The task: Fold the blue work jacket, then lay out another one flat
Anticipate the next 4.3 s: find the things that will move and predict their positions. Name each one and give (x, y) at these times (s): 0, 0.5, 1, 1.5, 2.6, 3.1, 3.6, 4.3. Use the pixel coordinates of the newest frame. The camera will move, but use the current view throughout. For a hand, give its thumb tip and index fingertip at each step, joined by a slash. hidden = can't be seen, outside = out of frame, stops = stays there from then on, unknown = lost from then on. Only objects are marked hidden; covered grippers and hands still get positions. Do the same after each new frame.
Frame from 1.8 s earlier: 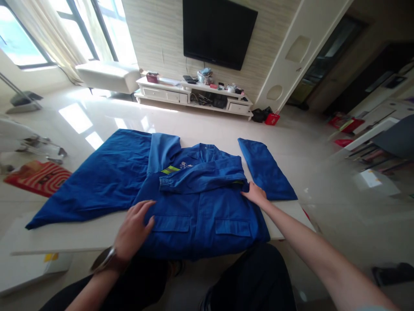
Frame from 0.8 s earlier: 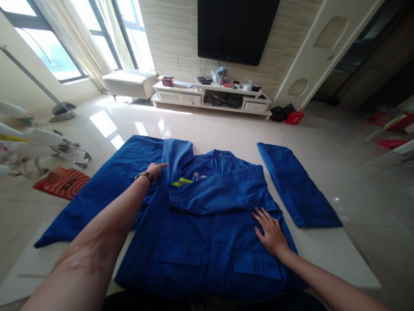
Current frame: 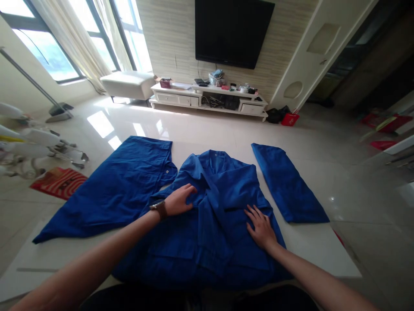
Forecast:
left hand: (193, 204)/(198, 196) (214, 219)/(221, 214) (246, 175)/(246, 171) (212, 201)/(213, 201) unknown

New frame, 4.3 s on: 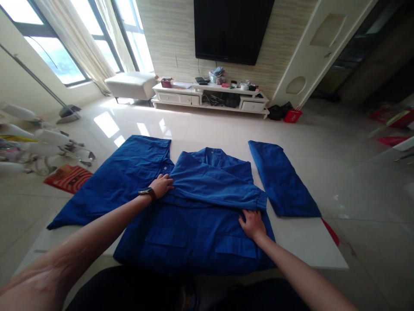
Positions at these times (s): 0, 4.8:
blue work jacket: (204, 209) (205, 219)
right hand: (240, 215)/(239, 209) (279, 296)/(277, 273)

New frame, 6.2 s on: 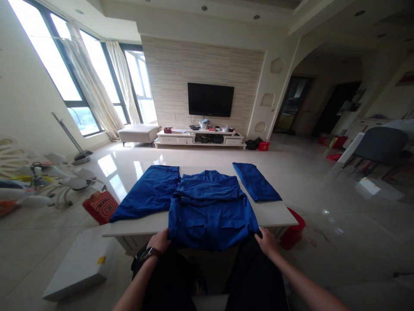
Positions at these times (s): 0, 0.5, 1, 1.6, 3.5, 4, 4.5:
blue work jacket: (210, 207) (210, 207) (211, 207) (210, 206) (213, 198) (213, 206) (226, 214)
left hand: (168, 240)/(170, 234) (168, 240)/(169, 233) (168, 240)/(170, 233) (170, 240)/(169, 236) (175, 186)/(172, 186) unknown
right hand: (257, 234)/(257, 227) (257, 234)/(257, 227) (257, 234)/(257, 227) (257, 233)/(257, 228) (254, 185)/(255, 183) (249, 213)/(250, 214) (286, 208)/(281, 203)

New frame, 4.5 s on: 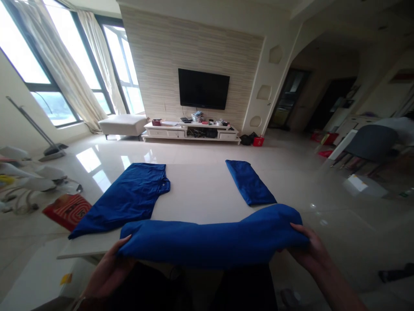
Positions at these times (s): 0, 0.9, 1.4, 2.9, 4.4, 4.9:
blue work jacket: (212, 242) (253, 186) stops
blue short-sleeved work jacket: (128, 197) (128, 197) (128, 197) (184, 231) hidden (164, 97)
left hand: (135, 239)/(139, 231) (186, 193)/(186, 196) (139, 226)/(137, 216) (152, 217)/(151, 209) unknown
right hand: (287, 226)/(281, 218) (251, 193)/(249, 194) (249, 226)/(251, 227) (225, 217)/(227, 218) unknown

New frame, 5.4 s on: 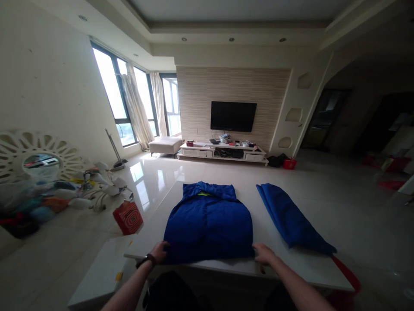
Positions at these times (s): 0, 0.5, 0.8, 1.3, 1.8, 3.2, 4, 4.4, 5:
blue short-sleeved work jacket: (208, 223) (208, 226) (208, 226) (209, 227) (210, 218) (212, 212) stops
left hand: (167, 252)/(173, 245) (182, 259)/(179, 246) (181, 258)/(179, 246) (189, 247)/(185, 235) (205, 231)/(200, 229) (216, 226)/(216, 230) (218, 231)/(217, 235) (217, 228)/(214, 232) (220, 232)/(219, 238)

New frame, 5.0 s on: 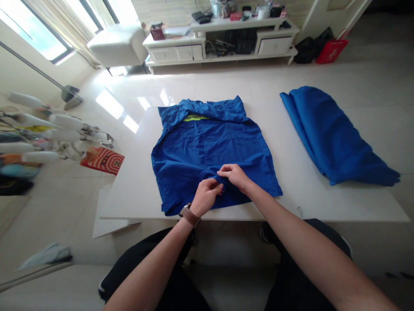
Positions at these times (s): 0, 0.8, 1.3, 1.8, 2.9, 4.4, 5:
blue short-sleeved work jacket: (212, 152) (211, 153) (211, 157) (208, 161) (209, 160) (210, 160) (210, 164)
left hand: (224, 185)/(222, 192) (182, 199)/(184, 194) (150, 211)/(154, 210) (209, 196)/(205, 199) (204, 188)/(207, 185) (201, 189)/(202, 176) (202, 199)/(202, 199)
right hand: (217, 173)/(220, 176) (225, 201)/(225, 192) (227, 197)/(229, 196) (224, 212)/(226, 210) (212, 189)/(210, 188) (218, 181)/(215, 177) (220, 188)/(217, 185)

